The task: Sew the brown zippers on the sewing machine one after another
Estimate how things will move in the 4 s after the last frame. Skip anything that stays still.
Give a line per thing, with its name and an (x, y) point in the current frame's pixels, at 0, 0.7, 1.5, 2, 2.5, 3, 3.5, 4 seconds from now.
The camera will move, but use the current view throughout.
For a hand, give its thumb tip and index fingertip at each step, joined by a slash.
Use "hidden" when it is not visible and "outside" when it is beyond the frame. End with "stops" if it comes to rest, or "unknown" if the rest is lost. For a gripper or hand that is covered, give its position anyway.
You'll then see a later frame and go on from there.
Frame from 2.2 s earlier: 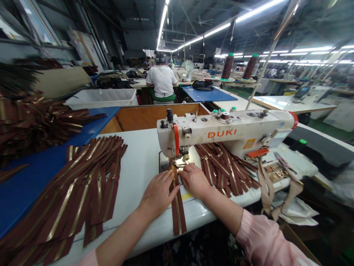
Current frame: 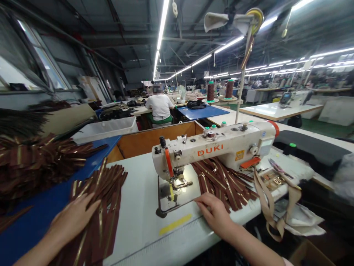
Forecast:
brown zipper with gold teeth: (88, 198) (87, 209) stops
brown zipper with gold teeth: hidden (209, 172) (191, 219) (186, 233) (180, 249) (161, 228) (171, 204) (172, 202)
left hand: (93, 197)/(93, 198) (159, 241)/(162, 224) (197, 222)/(202, 232) unknown
right hand: (199, 201)/(195, 204) (208, 172)/(209, 170) (191, 230)/(188, 236) unknown

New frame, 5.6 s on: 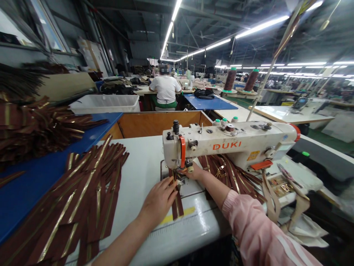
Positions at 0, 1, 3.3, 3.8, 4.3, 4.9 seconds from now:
left hand: (176, 191)/(178, 183) (178, 188)/(179, 181) (179, 190)/(182, 183) (179, 191)/(181, 184) (180, 197)/(180, 187) (181, 219)/(186, 210)

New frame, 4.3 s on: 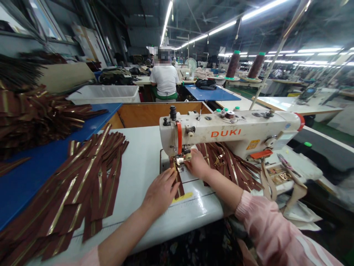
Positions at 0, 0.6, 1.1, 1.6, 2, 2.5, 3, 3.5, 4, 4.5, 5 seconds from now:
brown zipper with gold teeth: (176, 168) (175, 172) (175, 173) (176, 172) (175, 172) (175, 172) (175, 171) (173, 166) (173, 161) stops
left hand: (178, 183)/(178, 174) (178, 202)/(184, 194) (177, 204)/(183, 195) (178, 201)/(185, 195) (178, 201)/(185, 195) (178, 202)/(186, 193) (178, 201)/(185, 194) (177, 187)/(182, 182) (177, 179)/(181, 174) (174, 173)/(176, 168) (174, 171)/(176, 166)

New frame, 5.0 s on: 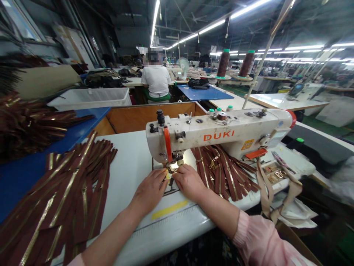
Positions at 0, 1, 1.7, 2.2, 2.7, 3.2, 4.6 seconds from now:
brown zipper with gold teeth: (167, 167) (154, 177) (158, 201) (152, 199) (148, 201) (122, 217) (164, 187)
left hand: (167, 179)/(170, 173) (153, 188)/(164, 189) unknown
right hand: (173, 178)/(174, 181) (180, 212)/(178, 211) (162, 190)/(168, 190) (153, 188)/(158, 188) (165, 186)/(160, 187) (172, 186)/(169, 189) (172, 180)/(171, 184)

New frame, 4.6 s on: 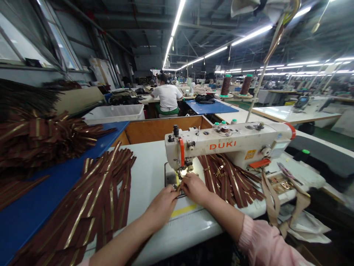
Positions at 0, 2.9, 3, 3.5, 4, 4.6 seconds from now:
brown zipper with gold teeth: (176, 191) (183, 237) (183, 231) (182, 227) (181, 223) (183, 220)
left hand: (175, 197)/(181, 198) (175, 203)/(184, 196) (176, 203)/(184, 196) (176, 201)/(184, 195) (177, 193)/(184, 187) (178, 187)/(184, 180)

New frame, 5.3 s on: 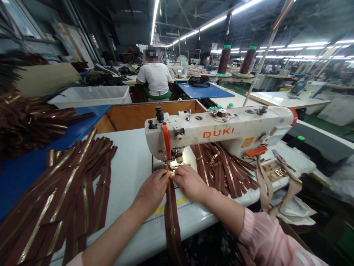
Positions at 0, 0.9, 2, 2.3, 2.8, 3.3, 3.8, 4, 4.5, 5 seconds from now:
brown zipper with gold teeth: (172, 216) (176, 224) (181, 222) (181, 221) (181, 222) (179, 220) (177, 219) (177, 218) stops
left hand: (166, 180)/(173, 174) (173, 221)/(180, 207) (178, 212)/(186, 202) (178, 213)/(187, 204) (177, 214)/(187, 208) (170, 197)/(177, 194) (168, 198)/(177, 194) (169, 198)/(178, 193) (168, 199)/(177, 192) (167, 201)/(176, 194)
right hand: (173, 181)/(171, 180) (180, 195)/(174, 195) (182, 198)/(176, 199) (181, 199)/(174, 197) (180, 202)/(176, 198) (181, 201)/(177, 198) (180, 202)/(177, 200) (180, 202)/(179, 200) (180, 202)/(178, 199) (180, 201)/(176, 197)

